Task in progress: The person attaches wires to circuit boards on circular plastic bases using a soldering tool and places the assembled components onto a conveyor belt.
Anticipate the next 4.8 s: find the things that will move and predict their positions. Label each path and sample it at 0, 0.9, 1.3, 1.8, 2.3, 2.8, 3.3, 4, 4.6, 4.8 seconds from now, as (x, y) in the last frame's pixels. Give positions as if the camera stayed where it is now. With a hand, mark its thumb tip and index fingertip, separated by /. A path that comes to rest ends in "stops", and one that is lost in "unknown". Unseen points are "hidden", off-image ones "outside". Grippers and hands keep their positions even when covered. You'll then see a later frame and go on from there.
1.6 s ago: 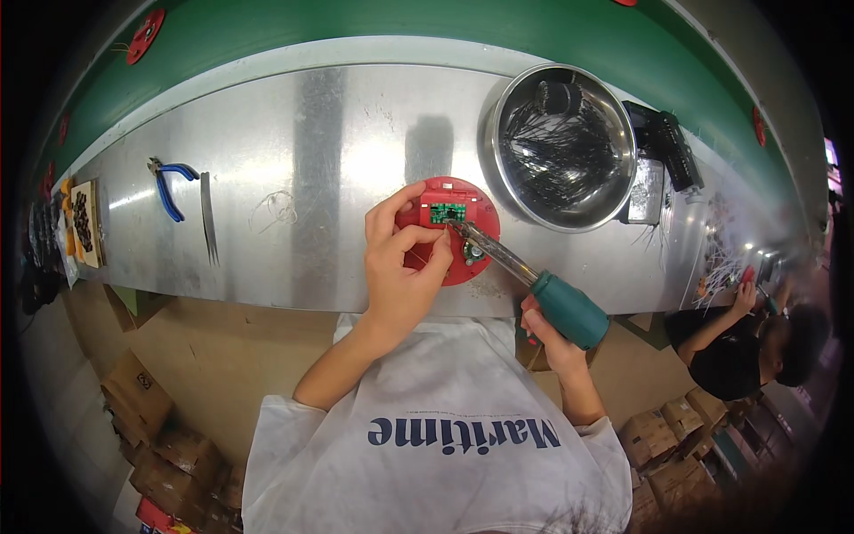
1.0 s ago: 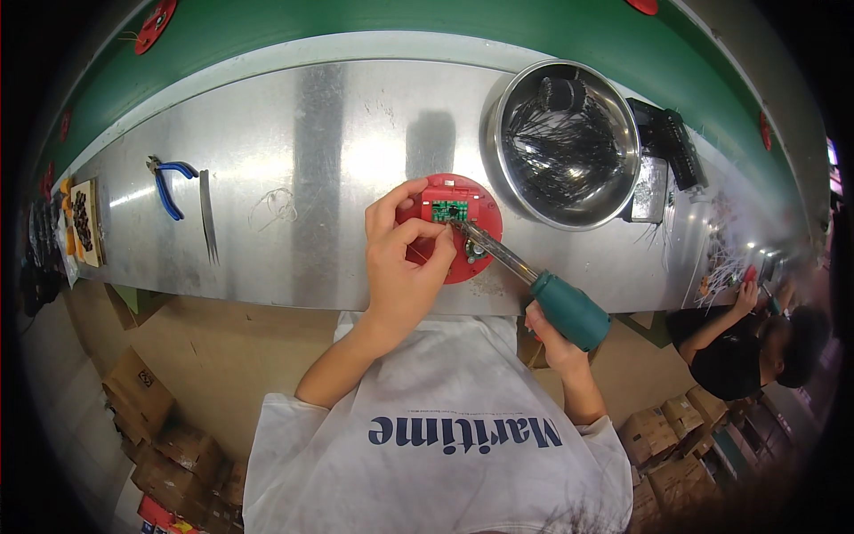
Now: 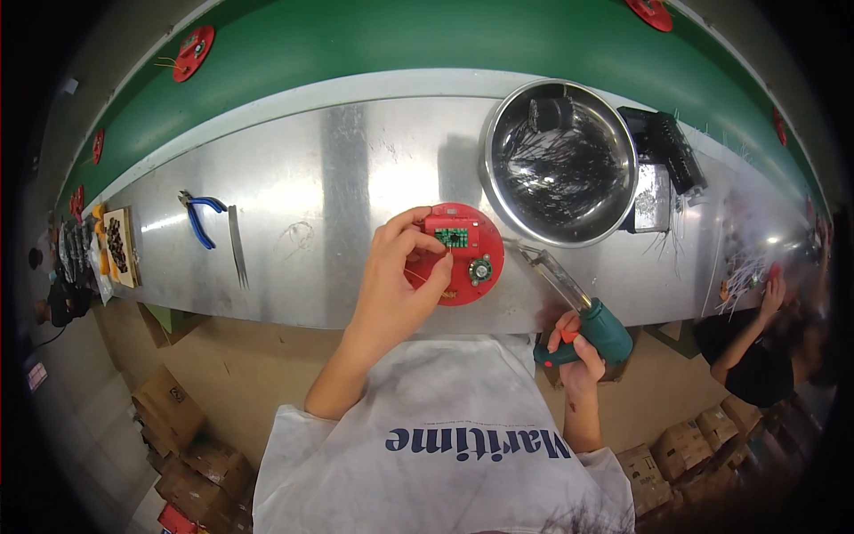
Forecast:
teal soldering gun: (600, 328) (601, 322) (598, 323) (599, 327) (607, 328) (608, 326) (609, 324) (570, 279) (582, 276) (571, 276)
red round base with circuit board: (454, 254) outside stops
red round base with circuit board: (194, 52) (212, 39) (269, 51) (363, 109) (437, 246) stops
short thin black wire: hidden hidden hidden hidden hidden (545, 183) (531, 256) (486, 327) (404, 252) (426, 242)
left hand: (445, 263)/(440, 241) (235, 49)/(214, 57) (267, 50)/(250, 30) (350, 105)/(351, 66) (519, 188)/(529, 168) (536, 184)/(534, 178) (517, 263)/(521, 258) (474, 332)/(479, 330) (406, 262)/(403, 260) (413, 249)/(418, 247)

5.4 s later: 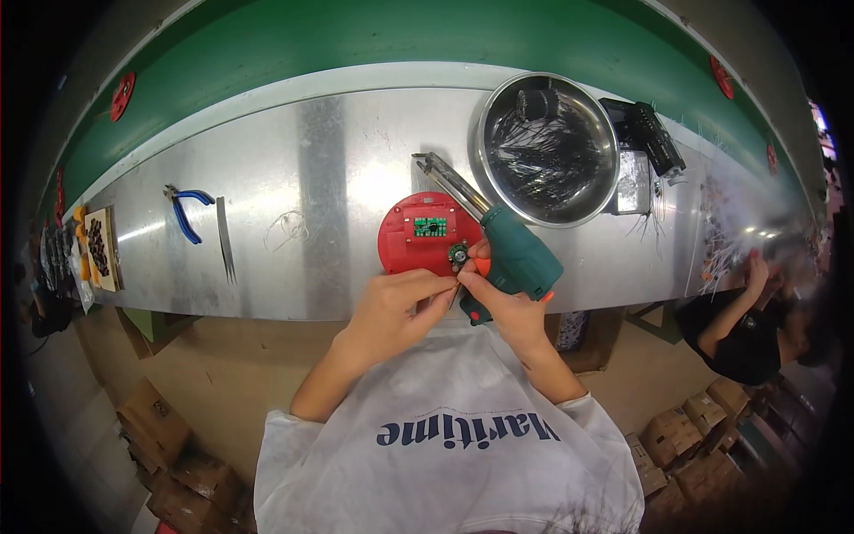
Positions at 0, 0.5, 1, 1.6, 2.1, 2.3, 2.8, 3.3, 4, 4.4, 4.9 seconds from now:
teal soldering gun: (516, 248) (522, 244) (518, 242) (516, 241) (559, 262) (561, 291) (559, 306) (558, 311) (587, 314) (592, 306) (590, 302)
red round base with circuit board: (430, 242) (430, 242) (430, 242) (430, 242) (430, 242) (429, 241) (427, 238) (429, 235) (445, 225) (440, 230) outside
short thin black wire: (456, 278) (461, 279) (461, 279) (460, 280) (434, 246) (434, 243) (435, 241) (433, 241) (429, 244) hidden hidden
left hand: (446, 292)/(453, 280) (451, 291)/(456, 281) (455, 293)/(456, 284) (451, 293)/(453, 282) (431, 256)/(429, 249) (434, 254)/(430, 251) (432, 250)/(428, 251) (431, 249)/(427, 249) (425, 252)/(421, 251) (413, 252)/(419, 203) (209, 50)/(188, 52)
right hand: (464, 279)/(479, 248) (469, 277)/(481, 248) (467, 273)/(478, 247) (466, 275)/(476, 249) (519, 279)/(519, 256) (526, 304)/(525, 290) (522, 325)/(527, 309) (523, 323)/(523, 304) (561, 324)/(554, 310) (571, 317)/(562, 303) (572, 311)/(562, 298)

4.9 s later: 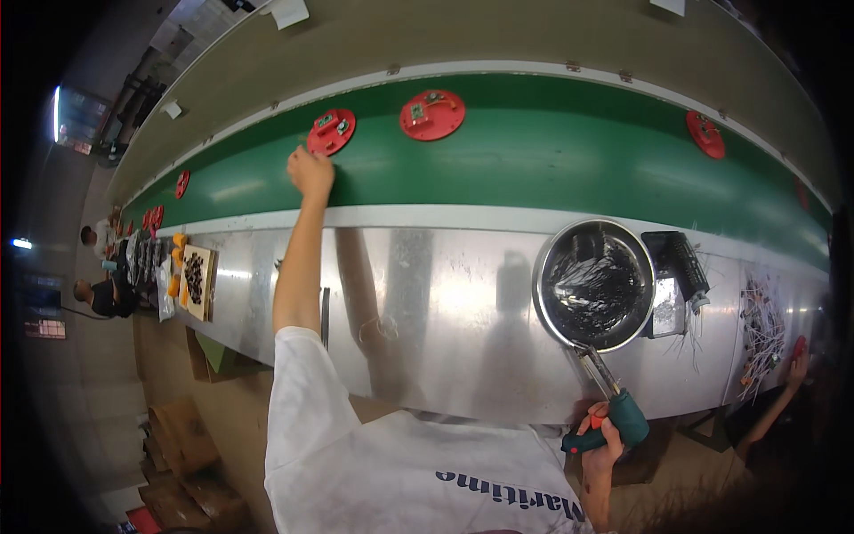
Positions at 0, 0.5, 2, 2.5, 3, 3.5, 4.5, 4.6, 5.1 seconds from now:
teal soldering gun: (624, 415) (630, 423) (632, 416) (598, 400) (577, 391) (589, 385) (558, 373) stops
red round base with circuit board: (331, 132) (350, 134) (496, 353) stops
short thin black wire: hidden hidden (571, 296) (531, 414) (515, 416) (481, 380) (507, 391) stops
left hand: (323, 149)/(305, 144) (354, 128)/(337, 115) (562, 298)/(564, 295) (517, 423)/(518, 419) (506, 422)/(509, 417) (477, 385)/(474, 379) (493, 399)/(500, 390) (494, 401)/(501, 392) (502, 401)/(504, 394)
right hand: (607, 423)/(601, 411) (609, 426)/(601, 415) (615, 419)/(605, 410) (550, 417)/(566, 394) (528, 416)/(545, 390) (539, 409)/(556, 384) (514, 394)/(529, 370) (515, 393)/(529, 369) (519, 389)/(530, 367)

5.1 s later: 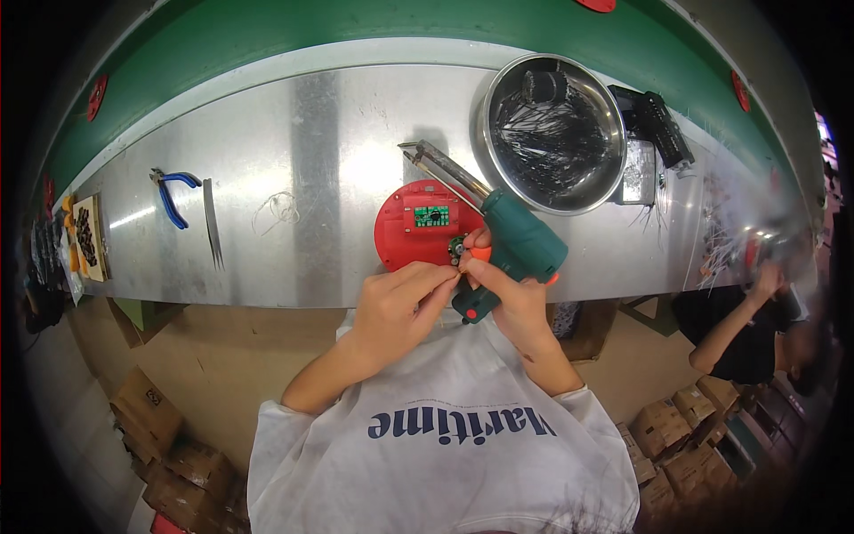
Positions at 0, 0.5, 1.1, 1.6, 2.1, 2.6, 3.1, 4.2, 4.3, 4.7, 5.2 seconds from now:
teal soldering gun: (520, 234) (519, 236) (561, 289) (562, 298) (556, 303) (583, 300) (586, 304) (589, 294) (587, 291) (574, 293) (571, 281)
red round base with circuit board: (428, 231) (428, 231) (431, 232) (435, 233) (435, 233) (434, 235) (429, 239) outside stops
red round base with circuit board: (96, 97) (96, 97) (96, 97) (96, 97) (96, 97) (96, 97) (96, 97) (96, 97) (96, 97) (96, 97) (196, 17)
short thin black wire: (459, 270) (455, 268) (433, 232) (434, 231) (434, 230) (431, 230) (428, 233) hidden hidden hidden hidden
left hand: (448, 282)/(450, 273) (447, 282)/(450, 270) (432, 244)/(429, 241) (431, 240)/(430, 238) (432, 240)/(431, 238) (431, 241)/(426, 241) (423, 242)/(420, 241) (191, 37)/(163, 33) (184, 40)/(161, 34) (232, 24)/(223, 11) (203, 21)/(192, 14)
right hand: (469, 265)/(479, 235) (467, 268)/(476, 241) (523, 301)/(524, 288) (526, 315)/(529, 301) (522, 313)/(527, 300) (556, 315)/(547, 299) (559, 316)/(550, 299) (572, 300)/(563, 286) (569, 299)/(560, 287) (555, 294)/(547, 284) (551, 282)/(539, 277)

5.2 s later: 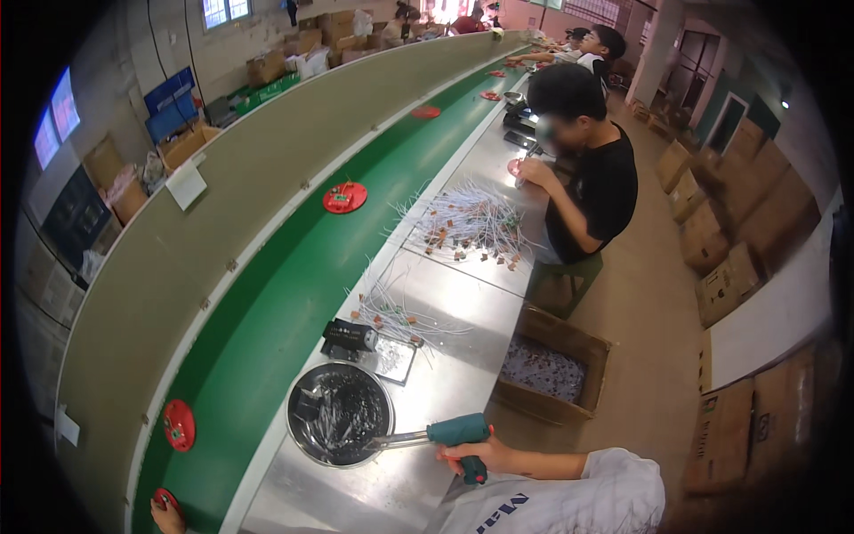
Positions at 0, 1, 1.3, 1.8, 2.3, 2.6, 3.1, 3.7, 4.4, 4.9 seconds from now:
teal soldering gun: (456, 431) (476, 416) (473, 408) (476, 413) (470, 418) (469, 422) (435, 428) (400, 460) (395, 457) (388, 468)
red round base with circuit board: (167, 506) (359, 498) stops
short thin black wire: hidden hidden hidden (348, 430) (338, 431) (329, 430) (412, 487) (411, 502) (380, 509) (397, 509)
left hand: (167, 498)/(155, 496) (352, 483)/(330, 466) (335, 436)/(322, 422) (346, 433)/(337, 434) (337, 436)/(333, 434) (329, 438)/(327, 431) (437, 513)/(420, 494) (437, 518)/(418, 507) (381, 517)/(380, 510) (406, 518)/(399, 511)
right hand: (447, 451)/(443, 455) (468, 433)/(459, 441) (470, 424)/(459, 431) (471, 430)/(460, 437) (463, 432)/(454, 437) (462, 438)/(453, 442) (432, 465)/(422, 454) (409, 500)/(390, 483) (404, 495)/(386, 476) (396, 505)/(380, 488)

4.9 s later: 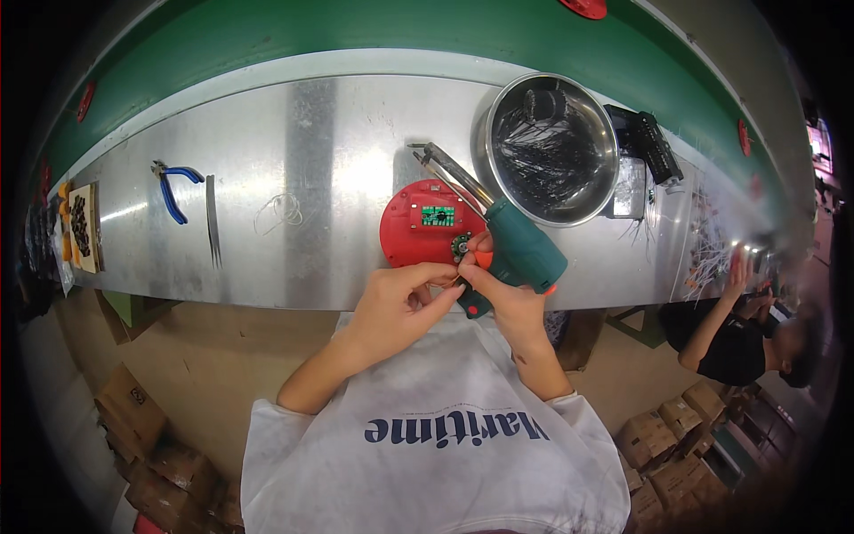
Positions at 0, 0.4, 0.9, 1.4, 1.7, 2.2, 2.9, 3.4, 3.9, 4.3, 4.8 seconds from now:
teal soldering gun: (520, 243) (521, 236) (535, 244) (552, 301) (553, 299) (550, 305) (575, 311) (576, 303) (579, 300) (581, 298) (582, 287)
red round base with circuit board: (434, 230) (434, 230) (434, 230) (436, 227) (435, 225) (436, 224) (447, 219) (460, 205) (366, 62) outside outside
short thin black wire: (459, 274) (459, 270) (451, 258) (435, 229) (435, 228) (434, 229) (432, 231) hidden hidden hidden hidden
left hand: (451, 290)/(456, 277) (450, 282)/(453, 270) (441, 274)/(444, 262) (434, 238)/(431, 236) (435, 238)/(431, 238) (435, 238)/(432, 239) (431, 241)/(427, 240) (411, 235)/(410, 208) (362, 103)/(347, 71) (396, 206)/(388, 180) (416, 244)/(414, 225)
right hand: (465, 271)/(482, 242) (472, 266)/(481, 239) (491, 261)/(495, 242) (512, 315)/(517, 292) (516, 315)/(520, 295) (513, 315)/(517, 299) (551, 322)/(543, 307) (555, 315)/(545, 303) (561, 305)/(552, 294) (558, 297)/(549, 289) (555, 294)/(547, 284)

